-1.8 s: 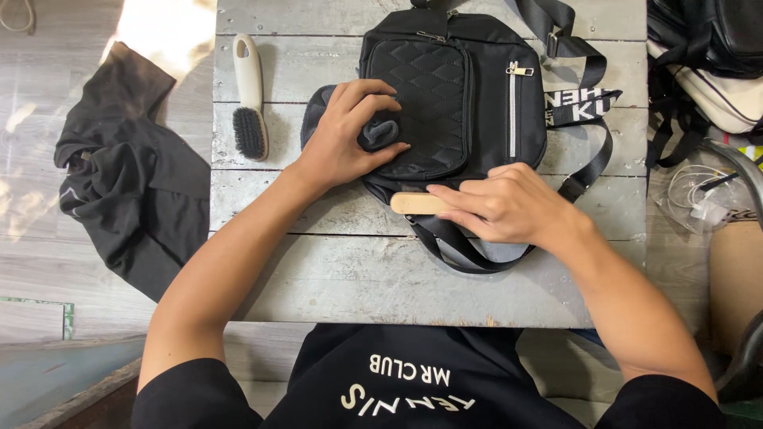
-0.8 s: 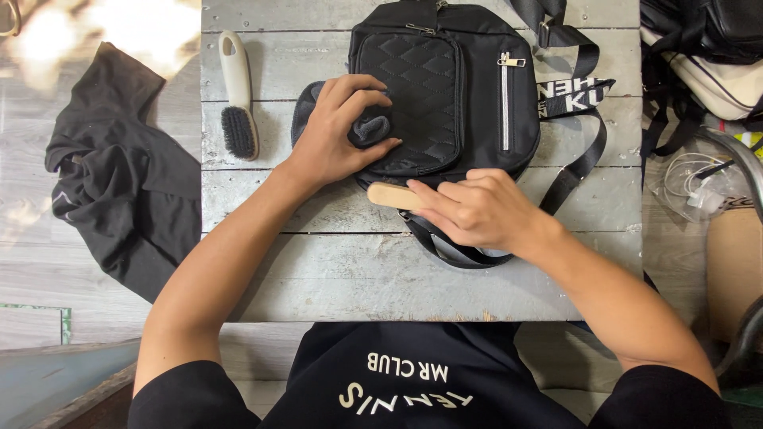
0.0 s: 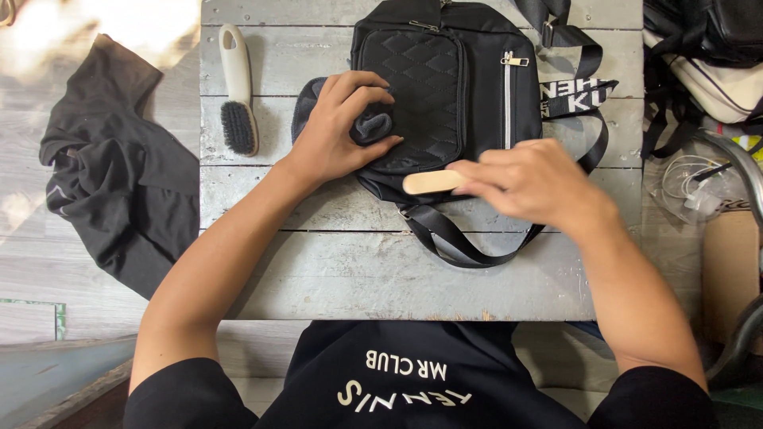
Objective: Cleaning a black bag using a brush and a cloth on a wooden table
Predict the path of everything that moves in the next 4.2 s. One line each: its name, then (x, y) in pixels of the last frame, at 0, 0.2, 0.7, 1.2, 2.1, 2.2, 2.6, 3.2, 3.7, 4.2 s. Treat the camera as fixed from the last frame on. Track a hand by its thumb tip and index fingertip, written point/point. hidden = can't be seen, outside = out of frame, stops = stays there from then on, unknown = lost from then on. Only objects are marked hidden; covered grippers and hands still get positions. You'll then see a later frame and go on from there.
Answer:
black quilted bag with straps: (446, 99) (446, 99) (446, 99) (446, 99) (446, 99) (446, 99) (446, 99) (437, 92) (432, 88) (431, 89)
wooden-handled brush: (438, 181) (455, 176) (491, 169) (457, 183) (471, 193) (467, 193) (482, 191) (458, 181) (468, 147) (453, 163)
dark blue-gray cloth: (347, 116) (348, 114) (348, 114) (348, 115) (347, 113) (347, 114) (347, 114) (332, 102) stops
left hand: (400, 138)/(391, 102) (400, 136)/(391, 101) (400, 135)/(391, 102) (400, 136)/(391, 101) (399, 135)/(392, 102) (398, 135)/(391, 102) (398, 135)/(391, 102) (380, 106)/(374, 86) (392, 120)/(387, 103) (390, 120)/(387, 105)
right hand: (463, 184)/(450, 173) (481, 180)/(468, 168) (517, 174)/(511, 167) (483, 186)/(469, 176) (494, 205)/(495, 199) (491, 203)/(483, 194) (505, 200)/(497, 190) (474, 188)/(486, 179) (482, 153)/(485, 149) (470, 174)/(482, 164)

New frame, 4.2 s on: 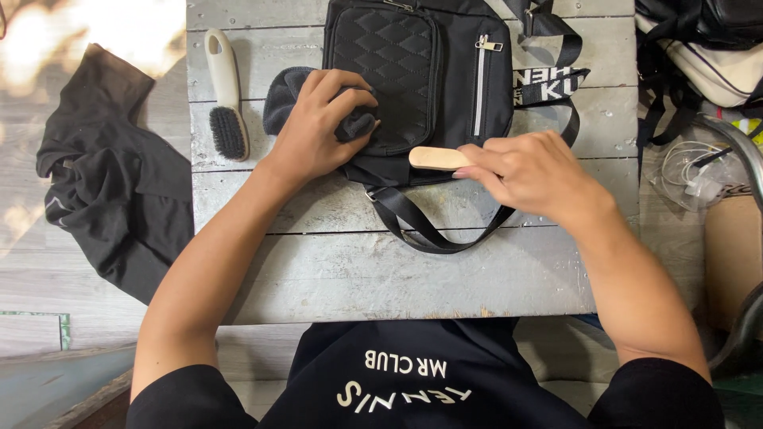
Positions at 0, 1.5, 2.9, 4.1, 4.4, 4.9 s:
wooden-handled brush: (444, 160) (485, 108) (491, 112) (481, 74) (511, 50) (476, 66)
dark blue-gray cloth: (315, 107) (315, 109) (314, 108) (343, 101) (446, 116) (444, 116)
left hand: (377, 120)/(373, 105) (375, 122)/(373, 105) (373, 124)/(371, 104) (387, 95)/(371, 64) (472, 120)/(492, 102) (466, 144)/(462, 104)
right hand: (462, 171)/(473, 159) (495, 124)/(514, 115) (505, 128)/(515, 113) (493, 91)/(508, 102) (523, 68)/(525, 96) (493, 85)/(500, 86)

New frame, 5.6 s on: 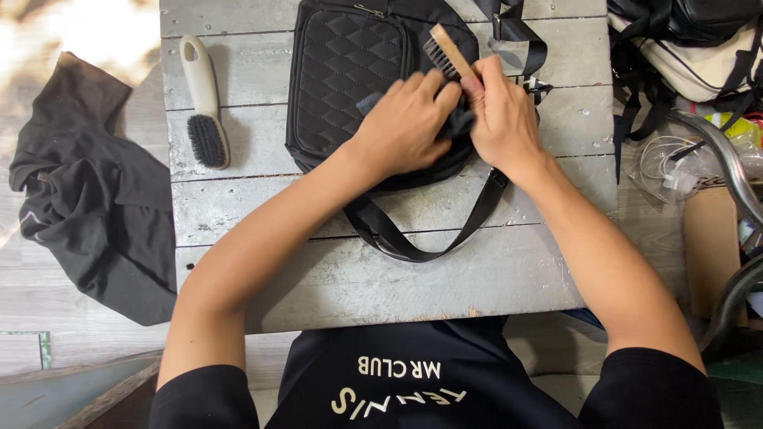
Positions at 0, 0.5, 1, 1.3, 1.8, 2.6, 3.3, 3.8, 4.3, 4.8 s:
black quilted bag with straps: (384, 88) (389, 89) (383, 89) (389, 81) (401, 74) (400, 83) stops
wooden-handled brush: (452, 56) (446, 59) (444, 60) (444, 62) (420, 113) (437, 140) (447, 147) (442, 142) (432, 154) (436, 141)
dark blue-gray cloth: (423, 117) (332, 178) (416, 175) (370, 152) (352, 79) (343, 78) stops
left hand: (449, 143)/(448, 100) (345, 212)/(352, 165) (453, 187)/(456, 174) (384, 173)/(384, 127) (343, 104)/(362, 68) (347, 101)/(352, 64) (349, 103)/(355, 69) stops
right hand: (473, 77)/(473, 85) (464, 77)/(474, 86) (462, 81)/(473, 83) (461, 81)/(473, 89) (460, 113)/(421, 111) (455, 152)/(435, 134) (469, 159)/(454, 145) (460, 154)/(448, 141) (454, 162)/(441, 151) (457, 149)/(442, 137)

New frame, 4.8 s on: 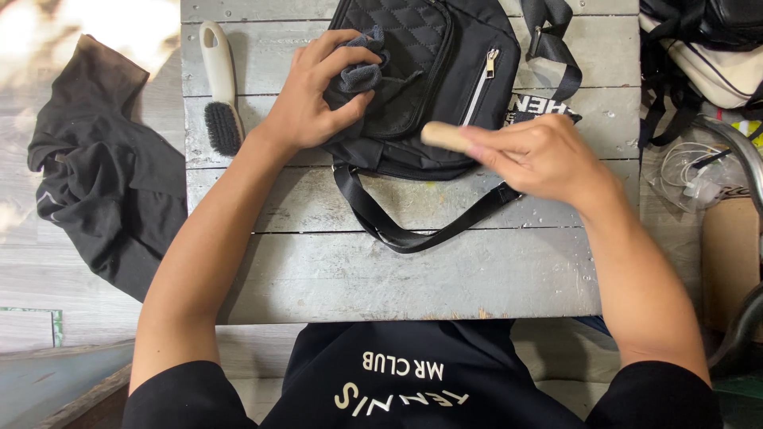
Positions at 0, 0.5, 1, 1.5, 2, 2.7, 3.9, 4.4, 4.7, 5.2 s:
wooden-handled brush: (454, 139) (445, 147) (441, 153) (441, 152) (436, 148) (427, 151) (416, 161) (436, 119) (452, 99) (448, 102)
dark blue-gray cloth: (365, 73) (366, 73) (365, 73) (366, 73) (365, 74) (365, 74) (365, 73) (366, 75) (409, 149) (405, 175)
left hand: (367, 98)/(377, 62) (367, 98)/(377, 62) (366, 100)/(376, 64) (367, 98)/(377, 62) (367, 98)/(377, 64) (367, 99)/(377, 62) (367, 98)/(377, 64) (367, 99)/(377, 65) (409, 195)/(428, 172) (421, 220)/(433, 196)
right hand: (476, 148)/(460, 135) (469, 155)/(453, 142) (466, 161)/(447, 144) (463, 163)/(446, 144) (459, 159)/(443, 139) (454, 160)/(433, 142) (439, 174)/(428, 154) (456, 138)/(450, 105) (473, 116)/(462, 94) (468, 121)/(460, 97)

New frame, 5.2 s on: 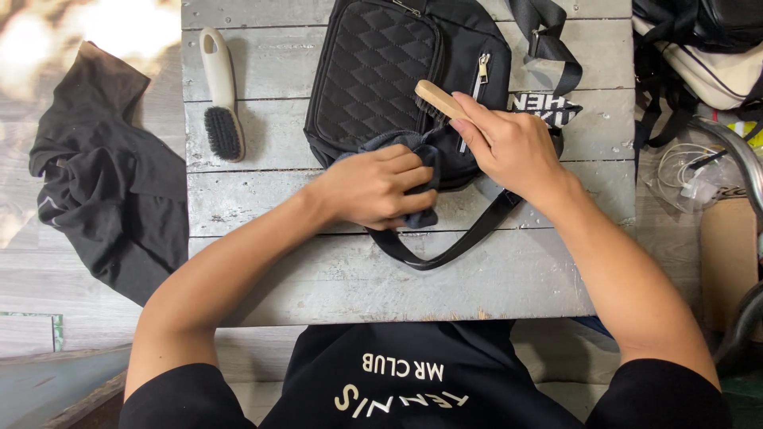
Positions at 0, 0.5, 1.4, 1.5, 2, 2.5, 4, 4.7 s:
black quilted bag with straps: (408, 89) (408, 89) (408, 89) (408, 89) (415, 84) (429, 90) (425, 86) (408, 94)
wooden-handled brush: (445, 104) (446, 103) (484, 121) (491, 110) (701, 23) outside (751, 31) (732, 32)
dark blue-gray cloth: (403, 176) (372, 177) (419, 159) (440, 166) (558, 99) (659, 75) (638, 77) (623, 81)
left hand: (419, 221)/(430, 197) (389, 201)/(389, 163) (420, 176)/(430, 143) (441, 188)/(444, 172) (453, 231)/(452, 227) (360, 56)/(352, 25) (551, 27)/(557, 19) (370, 44)/outside
right hand: (465, 122)/(457, 99) (468, 122)/(456, 98) (451, 193)/(432, 173) (442, 222)/(442, 142) (626, 62)/(641, 71) (758, 33)/(749, 31) (722, 33)/(712, 40) (699, 36)/(688, 57)

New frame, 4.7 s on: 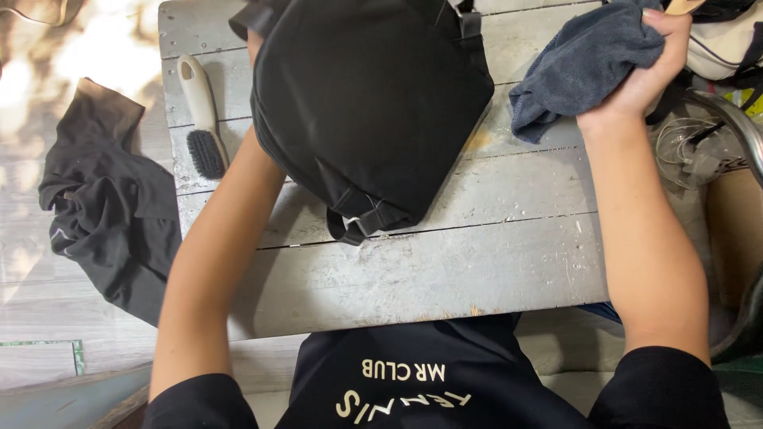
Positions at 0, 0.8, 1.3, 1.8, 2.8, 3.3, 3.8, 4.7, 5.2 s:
black quilted bag with straps: (372, 101) (408, 133) stops
wooden-handled brush: (683, 7) (667, 6) (629, 19) (599, 23) (594, 23) (609, 22) (552, 18) (372, 165) (368, 174)
dark blue-gray cloth: (584, 67) (562, 66) (544, 72) (527, 72) stops
left hand: (327, 57)/(341, 11) (405, 170)/(407, 100) (410, 121)/(382, 56) (456, 195)/(477, 147) (521, 300)/(571, 257) (512, 269)/(539, 227) (324, 90)/(325, 73) (313, 82)/(312, 86) (314, 83)/(313, 85)
right hand: (651, 15)/(645, 36) (627, 19)/(621, 36) (582, 22)/(606, 36) (556, 28)/(579, 41) (552, 29)/(574, 41) (571, 18)/(587, 26) (522, 38)/(566, 32) (398, 180)/(376, 155) (393, 188)/(373, 161)

